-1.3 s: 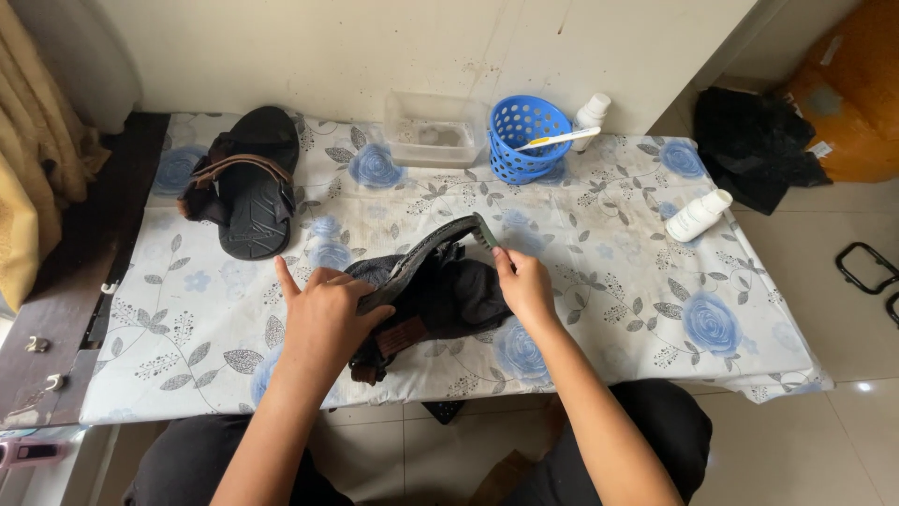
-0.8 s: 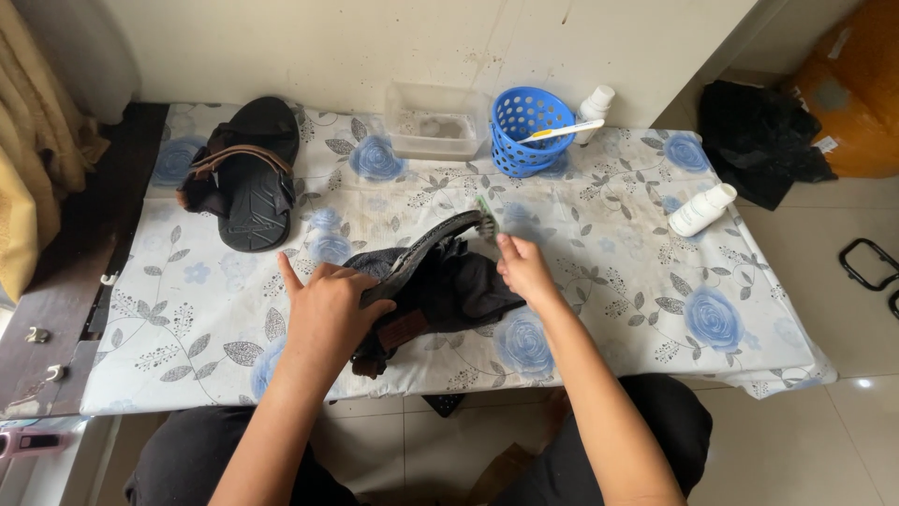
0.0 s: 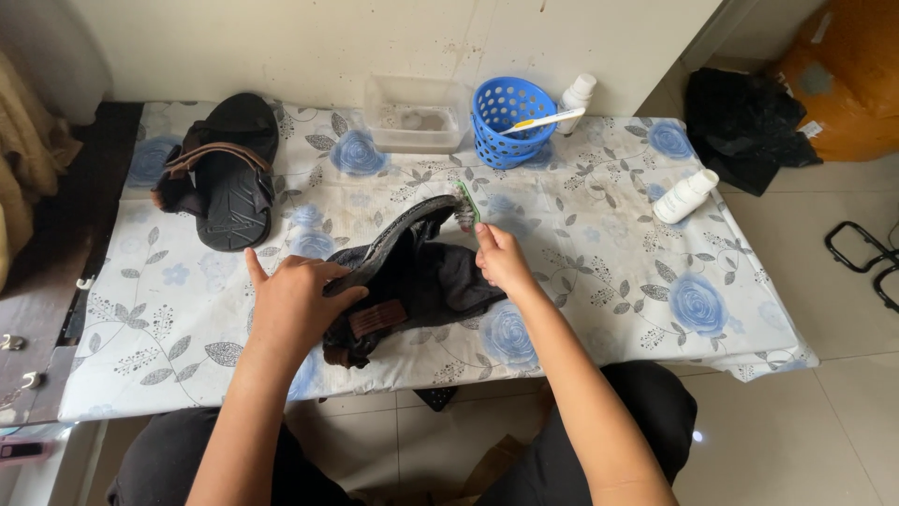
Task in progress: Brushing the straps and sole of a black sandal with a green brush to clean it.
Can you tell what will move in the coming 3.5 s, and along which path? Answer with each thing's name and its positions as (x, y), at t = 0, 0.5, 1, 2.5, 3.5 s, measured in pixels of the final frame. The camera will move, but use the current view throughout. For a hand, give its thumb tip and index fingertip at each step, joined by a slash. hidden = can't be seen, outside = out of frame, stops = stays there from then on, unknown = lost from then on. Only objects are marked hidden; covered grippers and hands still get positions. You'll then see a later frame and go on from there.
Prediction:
green scrub brush: (469, 208) (464, 215) (471, 203) (464, 192) (444, 197)
right hand: (481, 226)/(466, 236) (478, 234)/(466, 251) (483, 229)/(470, 243) (482, 225)/(477, 201) (463, 224)/(463, 209)

